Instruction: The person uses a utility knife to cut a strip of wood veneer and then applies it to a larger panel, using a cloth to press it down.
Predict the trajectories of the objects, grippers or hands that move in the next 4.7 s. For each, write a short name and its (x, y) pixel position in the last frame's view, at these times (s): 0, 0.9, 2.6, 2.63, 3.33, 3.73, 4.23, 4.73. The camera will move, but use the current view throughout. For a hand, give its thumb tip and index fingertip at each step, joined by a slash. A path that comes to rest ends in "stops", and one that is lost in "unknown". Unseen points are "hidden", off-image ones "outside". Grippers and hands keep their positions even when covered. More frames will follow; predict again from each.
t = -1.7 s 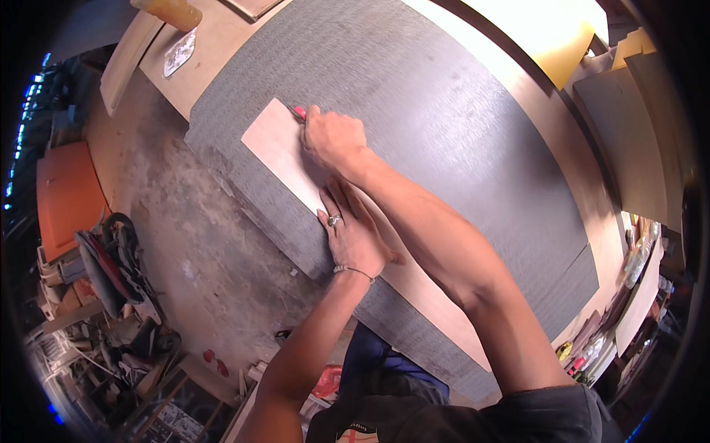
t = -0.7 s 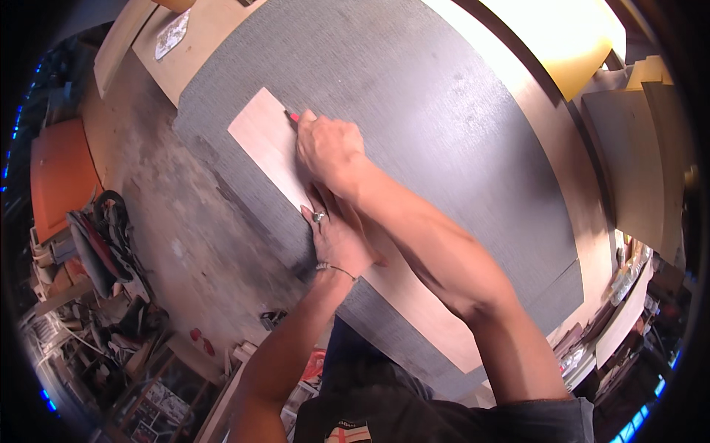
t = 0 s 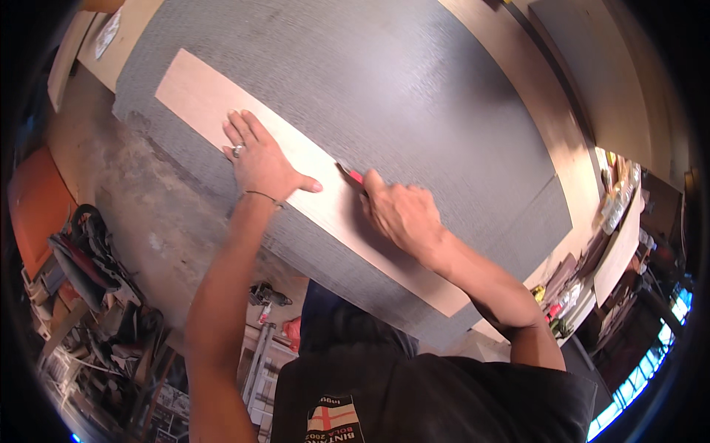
red utility knife: (354, 176) (368, 188) (430, 219) (434, 222) (327, 152) (206, 60) (198, 61) (221, 78)
left hand: (311, 182)/(243, 115) (356, 199)/(306, 158) (375, 224)/(307, 167) (372, 221)/(305, 165) (253, 129)/(196, 75) (259, 131)/(210, 75) (258, 117)/(198, 68) (247, 121)/(196, 76)
right hand: (370, 195)/(386, 195) (382, 202)/(387, 198) (415, 236)/(420, 226) (415, 235)/(420, 225) (321, 174)/(334, 161) (212, 71)/(227, 66) (203, 76)/(218, 72) (233, 90)/(244, 88)

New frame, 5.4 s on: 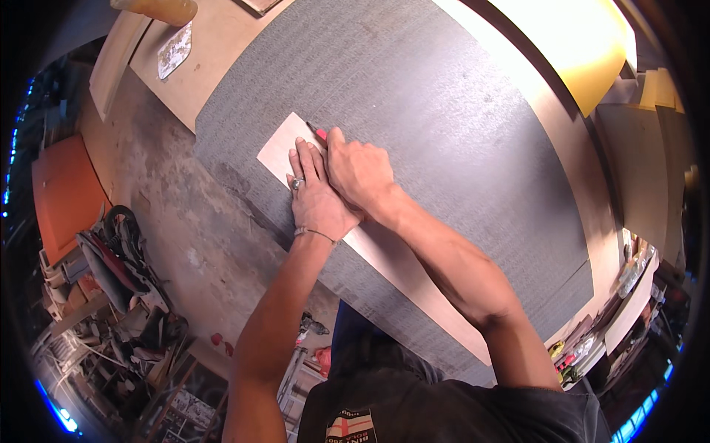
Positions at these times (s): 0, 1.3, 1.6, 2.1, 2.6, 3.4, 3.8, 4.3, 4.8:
red utility knife: (321, 134) (374, 188) (372, 187) (367, 183) (412, 229) (449, 266) (452, 274) (494, 326) (504, 338)
left hand: (362, 208)/(318, 141) (370, 210)/(309, 143) (383, 239)/(350, 191) (404, 253)/(389, 196) (404, 251)/(361, 200) (434, 288)/(410, 255) (435, 279)/(407, 250) (441, 292)/(412, 257) (442, 291)/(411, 255)
right hand: (330, 153)/(343, 149) (382, 206)/(399, 206) (379, 207)/(394, 205) (378, 202)/(381, 193) (423, 244)/(428, 241) (456, 278)/(459, 275) (457, 286)/(459, 279) (497, 336)/(504, 336) (506, 349)/(513, 349)

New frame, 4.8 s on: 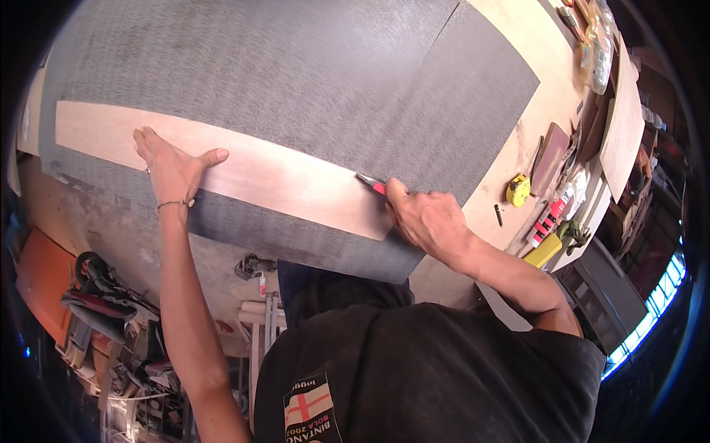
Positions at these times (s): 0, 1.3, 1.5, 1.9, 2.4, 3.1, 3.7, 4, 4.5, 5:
red utility knife: (377, 186) (69, 99) (72, 100) (70, 103) (69, 104) (103, 105) (97, 102) (88, 105) (96, 106) (157, 113)
left hand: (222, 151)/(146, 131) (106, 119)/(71, 110) (106, 120)/(72, 110) (106, 119)/(75, 109) (105, 116)/(73, 107) (105, 120)/(68, 111) (136, 131)/(88, 119) (172, 129)/(119, 96) (160, 121)/(102, 112) (165, 128)/(102, 115)
right hand: (394, 203)/(408, 202) (73, 106)/(82, 95) (77, 104)/(85, 96) (75, 108)/(83, 101) (74, 110)/(80, 104) (106, 112)/(109, 104) (104, 109)/(114, 101) (94, 110)/(104, 100) (100, 111)/(115, 101) (170, 121)/(178, 117)

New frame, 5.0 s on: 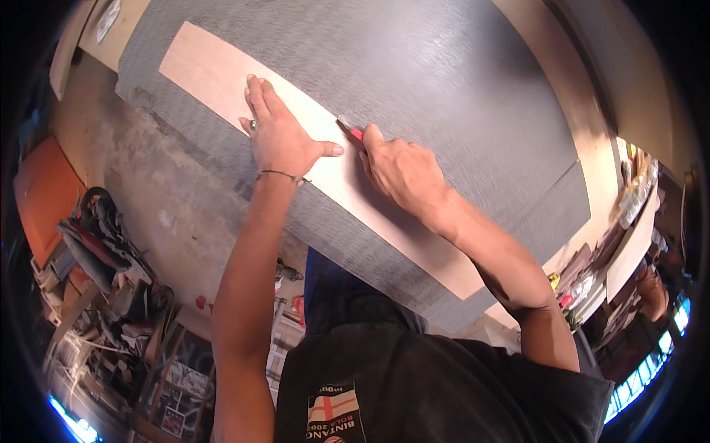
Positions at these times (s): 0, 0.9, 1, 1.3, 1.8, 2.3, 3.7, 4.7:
red utility knife: (355, 133) (349, 128) (361, 137) (413, 186) (445, 216) stops
left hand: (336, 143)/(261, 82) (425, 200)/(355, 137) (407, 198)/(348, 147) (399, 195)/(341, 148) (411, 211)/(351, 167) (425, 224)/(399, 194) (432, 230)/(405, 198) (434, 229)/(405, 195)
right hand: (371, 151)/(379, 153) (356, 152)/(367, 140) (374, 163)/(383, 152) (427, 202)/(435, 201) (457, 232)/(464, 230) stops

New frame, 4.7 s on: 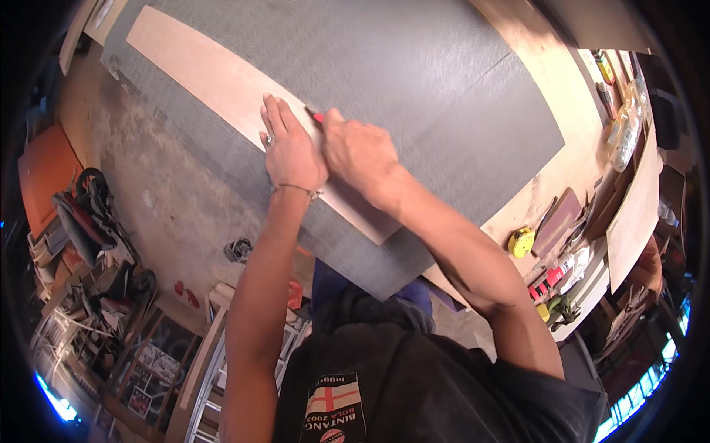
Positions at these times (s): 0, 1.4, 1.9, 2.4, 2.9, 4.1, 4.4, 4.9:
red utility knife: (317, 117) (324, 105) (279, 86) (311, 110) (365, 157) (465, 205) (393, 230) (405, 176)
left hand: (329, 147)/(279, 101) (331, 147)/(277, 100) (343, 151)/(281, 97) (329, 146)/(279, 101) (346, 157)/(280, 102) (345, 155)/(277, 96) (351, 159)/(284, 100) (300, 156)/(259, 92)
right hand: (332, 131)/(343, 132) (331, 123)/(350, 115) (282, 100)/(305, 96) (320, 124)/(334, 122) (377, 174)/(393, 173) (454, 214)/(460, 216) (382, 236)/(391, 239) (386, 179)/(398, 184)

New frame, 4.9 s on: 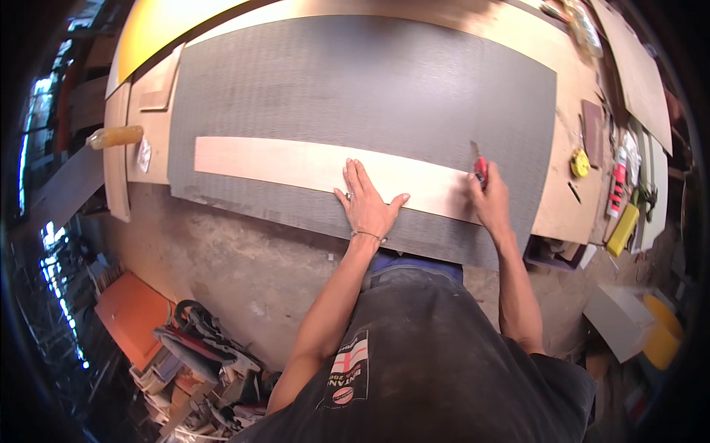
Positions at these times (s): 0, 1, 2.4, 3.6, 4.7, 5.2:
red utility knife: (480, 167) (347, 11) hidden hidden (371, 119) hidden
large gray laminate sheet: (349, 83) (283, 79) (260, 69) (191, 11) (172, 96) (609, 276)
left hand: (404, 195)/(350, 163) (302, 165)/(246, 153) (303, 166)/(244, 151) (214, 78)/(242, 62) (106, 174)/(105, 164) (491, 320)/(526, 253)
right hand: (471, 176)/(479, 176) (341, 22)/(352, 12) (293, 9)/outside unknown

